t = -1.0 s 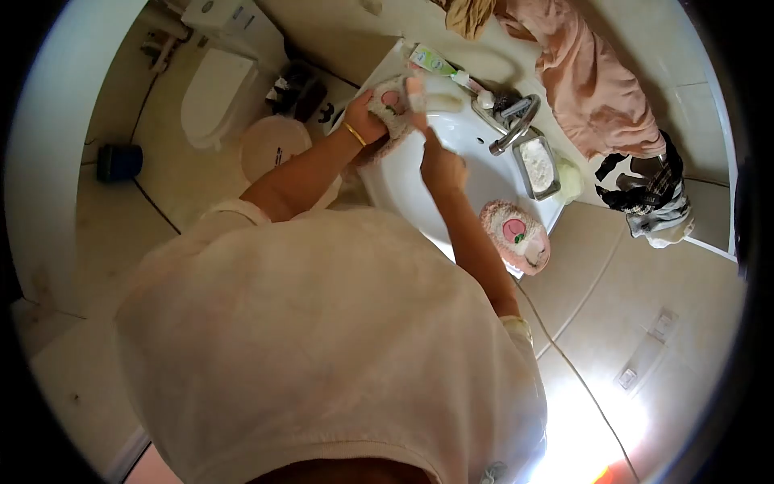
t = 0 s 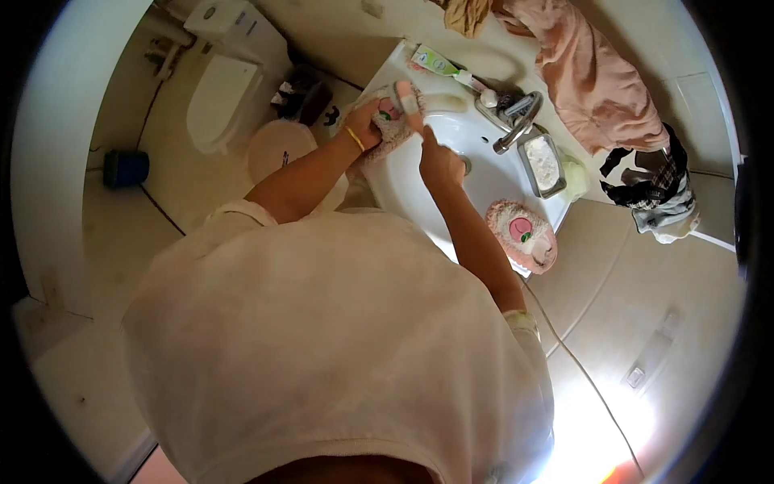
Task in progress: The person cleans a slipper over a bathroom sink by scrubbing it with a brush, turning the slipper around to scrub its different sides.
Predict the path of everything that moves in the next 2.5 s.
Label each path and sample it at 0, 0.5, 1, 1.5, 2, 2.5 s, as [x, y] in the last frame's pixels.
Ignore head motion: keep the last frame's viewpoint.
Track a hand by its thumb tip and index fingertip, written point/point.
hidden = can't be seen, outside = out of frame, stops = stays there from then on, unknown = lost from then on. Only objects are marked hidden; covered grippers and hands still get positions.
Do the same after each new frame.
pink scrub brush: [411, 109] [433, 97] [397, 123] [390, 126] [413, 103] [434, 95]
left hand: [380, 100]/[392, 97] [377, 96]/[396, 95] [369, 92]/[388, 89] [372, 89]/[395, 88] [377, 90]/[400, 91] [383, 87]/[409, 91]
right hand: [426, 147]/[430, 130] [439, 132]/[444, 116] [416, 169]/[416, 147] [409, 175]/[408, 152] [427, 150]/[430, 131] [442, 133]/[446, 117]

